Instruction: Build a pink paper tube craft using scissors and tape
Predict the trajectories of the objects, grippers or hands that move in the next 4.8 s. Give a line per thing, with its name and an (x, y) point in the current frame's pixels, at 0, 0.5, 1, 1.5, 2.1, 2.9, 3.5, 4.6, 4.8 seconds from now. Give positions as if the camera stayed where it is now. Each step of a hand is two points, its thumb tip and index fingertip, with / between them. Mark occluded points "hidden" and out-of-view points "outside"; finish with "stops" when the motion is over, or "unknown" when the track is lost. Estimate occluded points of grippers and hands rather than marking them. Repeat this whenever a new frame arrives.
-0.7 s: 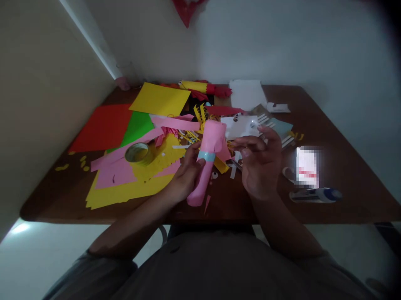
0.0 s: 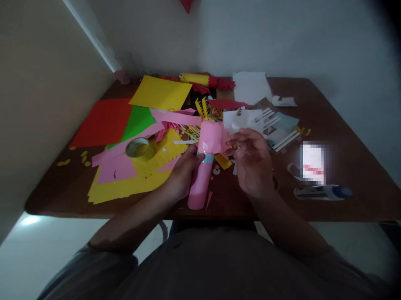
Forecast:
pink paper tube with blue band: (206, 165) (211, 183) (213, 186) (212, 186) (213, 185) (212, 191) stops
left hand: (207, 155)/(207, 151) (216, 173)/(223, 168) (223, 175)/(227, 177) (219, 168)/(223, 167) (224, 171)/(227, 167) (221, 174)/(224, 175) (221, 175)/(223, 173) (219, 175)/(224, 166) (223, 178)/(227, 166)
right hand: (233, 153)/(241, 135) (237, 155)/(247, 118) (226, 164)/(243, 127) (226, 160)/(245, 128) (224, 161)/(250, 133) (219, 172)/(245, 142) (217, 171)/(243, 142) (218, 164)/(238, 135) (218, 164)/(238, 135)

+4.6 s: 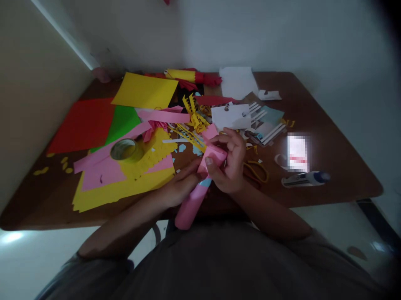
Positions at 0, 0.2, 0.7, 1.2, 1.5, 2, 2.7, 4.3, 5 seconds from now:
pink paper tube with blue band: (200, 187) (201, 187) (197, 178) (195, 174) (196, 173) (194, 174) (196, 173) (194, 169) (195, 169)
left hand: (208, 171)/(214, 162) (212, 174)/(216, 162) (206, 162)/(205, 163) (201, 157)/(201, 159) (200, 158)/(202, 153) (200, 156)/(199, 156) (199, 157)/(198, 154) (194, 151)/(196, 147) (194, 150)/(198, 147)
right hand: (206, 161)/(223, 131) (206, 161)/(223, 131) (228, 144)/(232, 138) (198, 160)/(206, 159) (197, 159)/(205, 159) (210, 155)/(216, 159) (202, 155)/(209, 158) (199, 158)/(206, 157) (200, 157)/(205, 159)

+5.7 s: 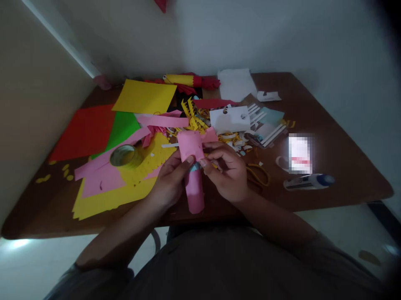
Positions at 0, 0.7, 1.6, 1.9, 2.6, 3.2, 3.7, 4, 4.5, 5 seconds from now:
left hand: (195, 156)/(196, 155) (196, 157)/(194, 153) (193, 155)/(196, 154) (194, 156)/(195, 154) (194, 157)/(196, 153) (189, 154)/(196, 155) (186, 152)/(195, 155) (190, 153)/(195, 157) (187, 154)/(195, 152) (184, 155)/(195, 154)
right hand: (200, 162)/(205, 164) (200, 162)/(206, 163) (201, 164)/(204, 167) (200, 167)/(203, 170) (200, 169)/(204, 173) (203, 163)/(207, 166) (203, 157)/(210, 161) stops

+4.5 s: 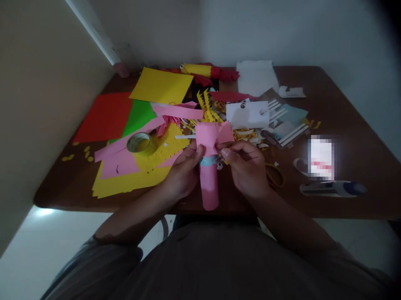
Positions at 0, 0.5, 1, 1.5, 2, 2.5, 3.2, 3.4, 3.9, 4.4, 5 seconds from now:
pink paper tube with blue band: (209, 165) (208, 166) (209, 165) (206, 168) (212, 173) (210, 169) (209, 174) (209, 174) (210, 177) (209, 173) (207, 175)
left hand: (205, 145)/(212, 144) (203, 145)/(211, 145) (207, 146)/(212, 148) (207, 147)/(212, 147) (210, 153)/(213, 152) (206, 153)/(205, 154) (206, 162)/(209, 155) (205, 162)/(210, 154) (207, 165)/(212, 155) (215, 164)/(212, 154) (203, 142)/(211, 155)
right hand: (222, 152)/(226, 155) (221, 150)/(224, 156) (221, 160)/(227, 163) (222, 157)/(228, 161) (225, 152)/(231, 156) (222, 157)/(228, 161) (216, 159)/(225, 161) (215, 161)/(226, 163) (214, 161)/(225, 164) (216, 157)/(221, 160) (211, 153)/(216, 161)

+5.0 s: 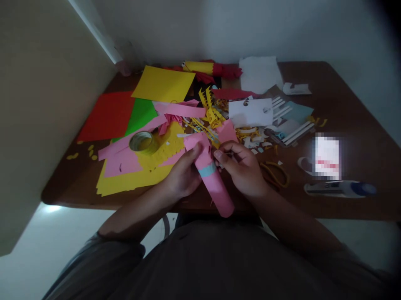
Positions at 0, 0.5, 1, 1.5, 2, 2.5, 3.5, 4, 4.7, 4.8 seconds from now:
pink paper tube with blue band: (209, 173) (210, 174) (212, 172) (216, 169) (218, 159) (223, 165) (213, 152) (212, 157) (214, 146) (213, 147)
left hand: (205, 141)/(213, 154) (207, 143)/(214, 153) (225, 169)/(216, 154) (221, 173)/(216, 153) (220, 158)/(214, 146) (223, 160)/(221, 152) (202, 150)/(202, 127) (182, 132)/(190, 123) (212, 148)/(205, 138) (220, 154)/(207, 137)
right hand: (214, 152)/(218, 159) (212, 151)/(215, 159) (215, 150)/(216, 156) (222, 150)/(218, 152) (209, 159)/(212, 151) (211, 175)/(210, 153) (209, 171)/(207, 152) (214, 178)/(209, 161) (224, 153)/(219, 164) (238, 162)/(231, 158)

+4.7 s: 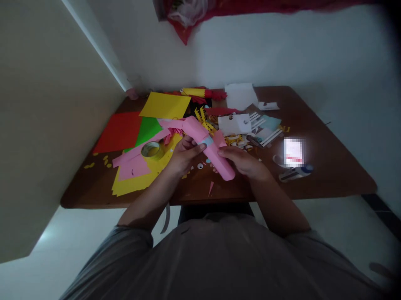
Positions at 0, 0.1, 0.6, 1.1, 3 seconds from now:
pink paper tube with blue band: (209, 148) (207, 147) (190, 155) (192, 160) (192, 160)
scissors with red and yellow handles: (253, 167) (253, 167) (253, 167) (255, 171) (254, 209)
left hand: (207, 146)/(202, 142) (211, 149)/(203, 141) (199, 153)/(191, 143) (220, 218)/(216, 211) (225, 208)/(222, 210)
right hand: (215, 151)/(213, 160) (226, 158)/(222, 157) (252, 176)/(250, 168) (253, 175)/(256, 172) (249, 200)/(258, 213)

